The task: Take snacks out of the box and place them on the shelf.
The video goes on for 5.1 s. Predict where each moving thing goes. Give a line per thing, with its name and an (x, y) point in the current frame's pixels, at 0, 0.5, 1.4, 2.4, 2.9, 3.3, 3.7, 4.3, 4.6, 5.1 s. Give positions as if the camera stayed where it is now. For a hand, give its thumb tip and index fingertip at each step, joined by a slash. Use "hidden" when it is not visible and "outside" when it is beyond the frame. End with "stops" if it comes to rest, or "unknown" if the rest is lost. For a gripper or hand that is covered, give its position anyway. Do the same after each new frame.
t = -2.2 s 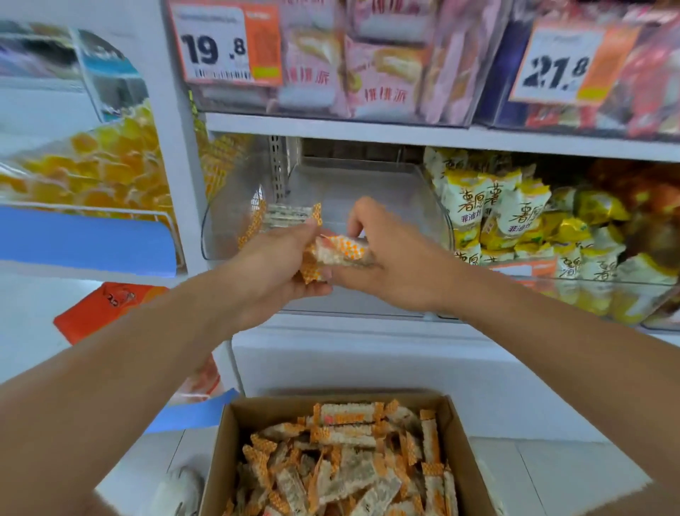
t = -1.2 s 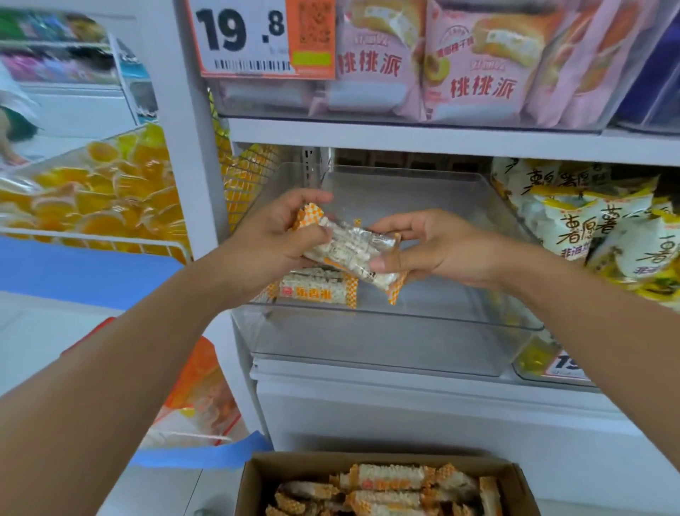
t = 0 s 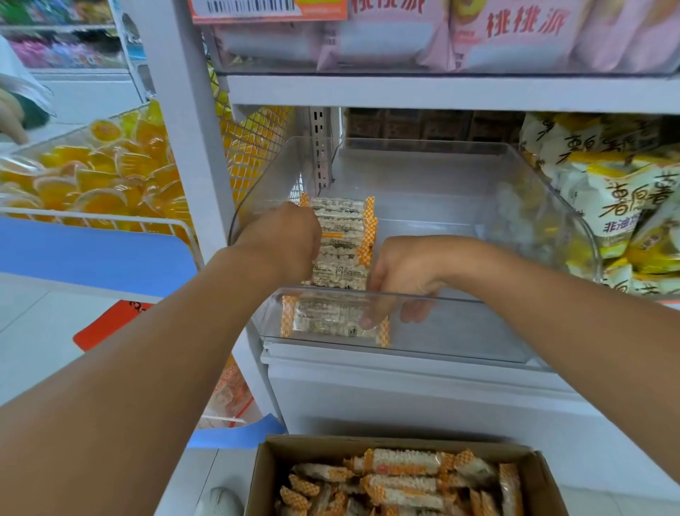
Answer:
small bunch of orange-edged rice bar packets: (340, 287) (340, 289) (328, 305) (320, 305) (317, 302) (317, 299) (318, 301) stops
left hand: (305, 268)/(308, 259) (329, 265)/(308, 263) (300, 281)/(312, 270) (328, 292)/(308, 270) (300, 290)/(306, 266) unknown
right hand: (362, 331)/(372, 308) (363, 314)/(382, 285) (360, 325)/(370, 295) (358, 299)/(362, 265) (346, 310)/(355, 300) (345, 290)/(342, 287) (352, 273)/(360, 274) outside outside outside

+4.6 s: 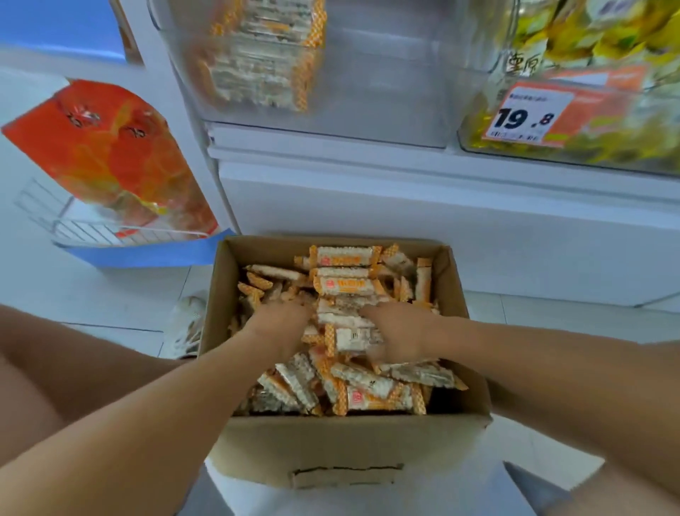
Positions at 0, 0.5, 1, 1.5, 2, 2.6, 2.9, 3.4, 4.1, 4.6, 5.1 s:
orange-edged rice bar packet: hidden (350, 278) (332, 122) outside outside (263, 35) (250, 49) (256, 33) hidden hidden hidden
orange-edged rice bar packet: hidden (385, 274) (388, 115) outside (304, 8) (293, 56) (322, 38) (299, 77) (273, 93) (257, 95) (247, 101)
left hand: (306, 346)/(313, 308) (360, 293)/(337, 247) (349, 76)/(356, 70) outside outside outside outside outside outside/(257, 40) (245, 51)/(259, 55) (250, 70)/(239, 74)
right hand: (366, 352)/(362, 310) (375, 275)/(377, 295) (383, 104)/(353, 147) outside (313, 10)/outside (299, 62)/(290, 50) (333, 41)/(322, 64) (310, 92)/(302, 71) (292, 69)/(294, 70) (289, 95)/(293, 73) (288, 93)/(293, 105)

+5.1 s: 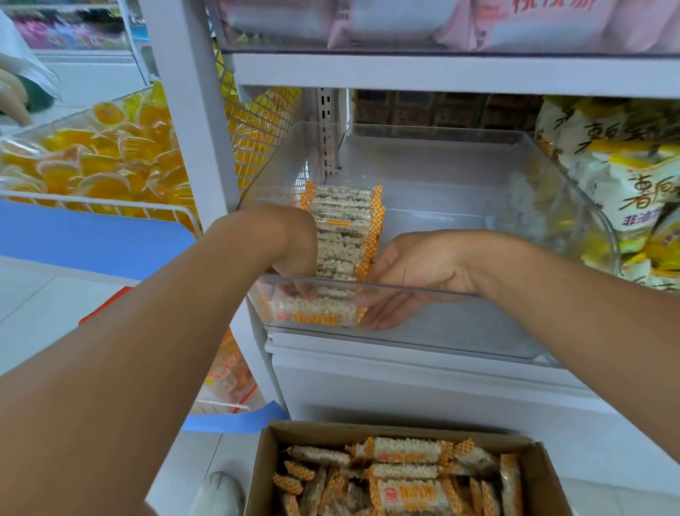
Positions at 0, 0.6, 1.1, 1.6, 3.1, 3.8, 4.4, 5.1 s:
small stack of orange-edged rice bar packets: hidden hidden hidden (403, 497) (525, 381) (459, 207) (409, 208) (402, 207)
left hand: (316, 281)/(304, 278) (345, 265)/(347, 235) (329, 256)/(335, 239) outside/(359, 464) (431, 252)/(441, 281) (399, 153)/(391, 156) (356, 244)/(343, 211) (354, 241)/(344, 211)
right hand: (355, 307)/(358, 310) (379, 201)/(385, 220) (365, 167)/(365, 190) outside/(408, 456) (485, 282)/(452, 286) (432, 227)/(444, 196) (430, 226)/(443, 178) (412, 196)/(426, 182)

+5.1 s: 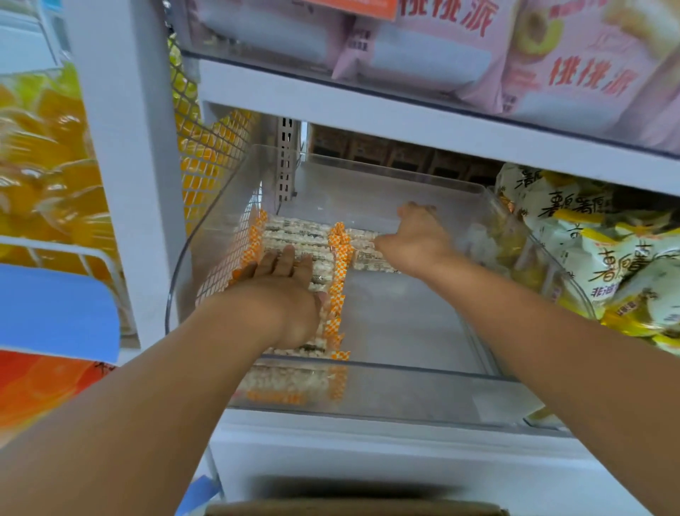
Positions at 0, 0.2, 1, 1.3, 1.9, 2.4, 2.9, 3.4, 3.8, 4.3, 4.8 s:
small stack of orange-edged rice bar packets: hidden hidden hidden hidden hidden hidden hidden hidden hidden (522, 510) (451, 270)
left hand: (319, 287)/(307, 249) (299, 287)/(295, 246) (306, 285)/(297, 245) (314, 286)/(310, 251) (316, 286)/(314, 252) (442, 362)/(388, 373) outside outside outside (577, 444)/(477, 372) (458, 229)/(422, 200)
right hand: (381, 239)/(394, 225) (317, 241)/(314, 261) (319, 266)/(329, 339) (362, 248)/(370, 288) unknown

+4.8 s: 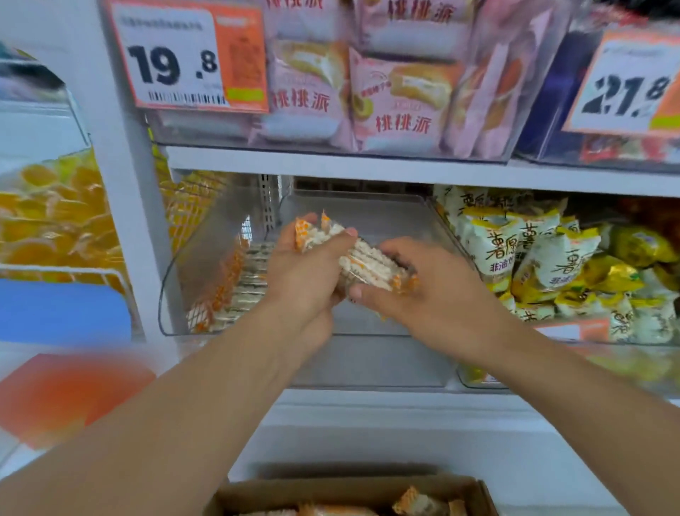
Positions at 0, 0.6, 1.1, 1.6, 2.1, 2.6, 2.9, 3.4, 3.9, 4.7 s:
small stack of orange-edged rice bar packets: (356, 259) (361, 264) (340, 278) (342, 280) (349, 281) (348, 279) (336, 281) stops
left hand: (359, 229)/(331, 212) (314, 240)/(305, 225) (285, 306)/(281, 276) (288, 306)/(283, 274) (286, 299)/(281, 272) (285, 299)/(281, 272) (285, 297)/(282, 265) (367, 354)/(332, 368) outside outside
right hand: (349, 289)/(368, 251) (348, 289)/(363, 264) (335, 305)/(333, 263) (323, 299)/(352, 276) (354, 230)/(353, 254) (359, 219)/(359, 250) (363, 233)/(361, 257) (420, 389)/(412, 420) outside outside

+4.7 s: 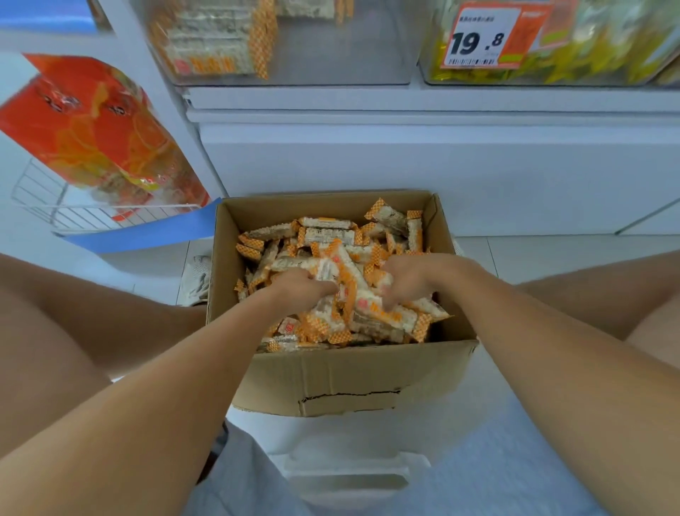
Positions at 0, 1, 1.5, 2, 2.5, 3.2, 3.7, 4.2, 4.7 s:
thick stack of orange-edged rice bar packets: (345, 285) outside outside outside outside outside (314, 17) stops
left hand: (343, 282)/(308, 273) outside outside outside outside outside (287, 7)/outside (303, 13)/outside (290, 49)/outside
right hand: (378, 304)/(380, 263) outside outside outside outside outside (312, 47)/outside outside outside

